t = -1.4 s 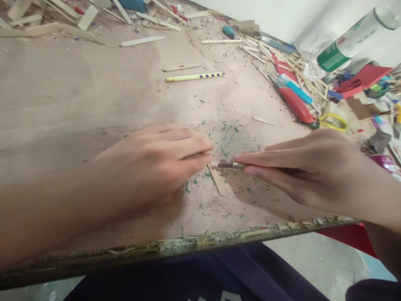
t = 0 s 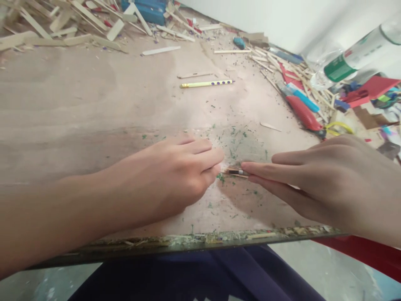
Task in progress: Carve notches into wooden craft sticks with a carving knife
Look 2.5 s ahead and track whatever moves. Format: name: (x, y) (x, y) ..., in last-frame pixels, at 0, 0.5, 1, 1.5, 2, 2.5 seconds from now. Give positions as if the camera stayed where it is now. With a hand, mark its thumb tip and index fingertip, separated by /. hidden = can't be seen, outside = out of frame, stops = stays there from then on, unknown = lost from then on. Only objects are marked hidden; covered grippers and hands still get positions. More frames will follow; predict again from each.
carving knife: (242, 172) (241, 172) (239, 170) (238, 168) (241, 170) (234, 170)
wooden craft stick: (231, 172) (231, 172) (229, 168) (232, 168) (227, 168) (223, 167)
left hand: (202, 168)/(212, 176) (201, 167)/(208, 176) (198, 170)/(208, 175) (187, 180)/(194, 189) (195, 176)/(205, 183) (196, 175)/(209, 177)

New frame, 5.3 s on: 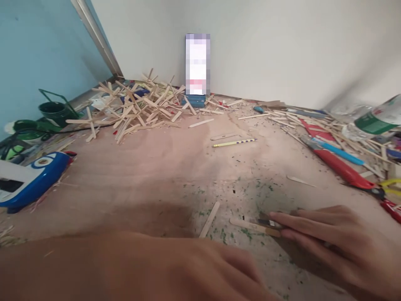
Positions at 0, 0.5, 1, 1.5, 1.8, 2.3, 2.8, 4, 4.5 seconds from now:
carving knife: hidden (274, 224) (278, 231) (277, 230) (276, 229) (277, 220) (270, 225) (267, 227) (264, 226)
wooden craft stick: (254, 227) (254, 227) (250, 225) (245, 224) (244, 227) (251, 223) stops

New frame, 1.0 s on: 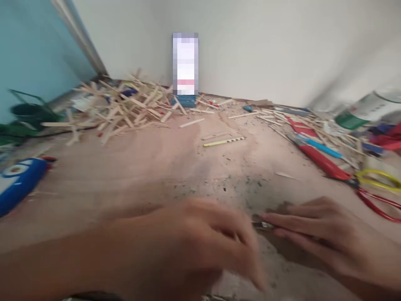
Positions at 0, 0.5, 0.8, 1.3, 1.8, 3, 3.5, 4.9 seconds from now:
carving knife: (266, 225) (265, 224) (265, 223) (265, 214) (258, 220) (256, 222) (253, 221) (265, 227)
wooden craft stick: (242, 221) (236, 220) (236, 223) (241, 219) (240, 218) (240, 218) (239, 218) (244, 229)
left hand: (241, 254)/(245, 276) (224, 214)/(226, 226) (232, 240)/(231, 242) (219, 219)/(216, 236) (218, 242)/(241, 243) (220, 241)/(242, 243) (219, 240)/(242, 242) (222, 224)/(225, 231)
right hand: (278, 231)/(249, 218) (275, 229)/(252, 223) (272, 224)/(253, 220) (273, 221)/(256, 213) (270, 225)/(254, 219) (275, 234)/(253, 220) (270, 226)/(271, 235) (282, 239)/(266, 234)

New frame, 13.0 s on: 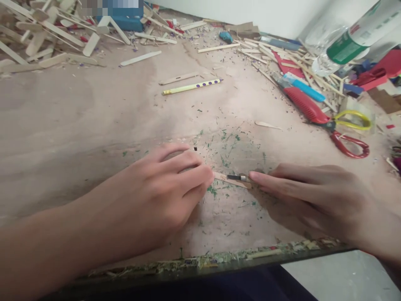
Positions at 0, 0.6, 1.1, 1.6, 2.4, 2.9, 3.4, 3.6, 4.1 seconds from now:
left hand: (201, 187)/(208, 185) (202, 188)/(204, 189) stops
right hand: (272, 190)/(246, 178) (270, 191)/(244, 180) (260, 188)/(245, 176) (257, 185)/(245, 178) (263, 187)/(249, 179) (260, 186)/(250, 179) (260, 183)/(248, 178) (257, 182)/(246, 177) (257, 182)/(244, 176)

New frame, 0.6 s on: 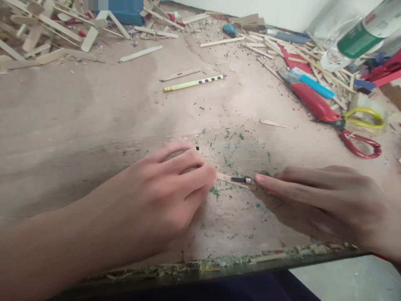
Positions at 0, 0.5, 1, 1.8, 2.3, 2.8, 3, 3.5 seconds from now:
right hand: (276, 193)/(248, 181) (264, 189)/(249, 177) (262, 186)/(249, 178) (267, 187)/(253, 180) (265, 186)/(254, 180) (265, 183)/(253, 179) (262, 182)/(250, 177) (261, 183)/(248, 176)

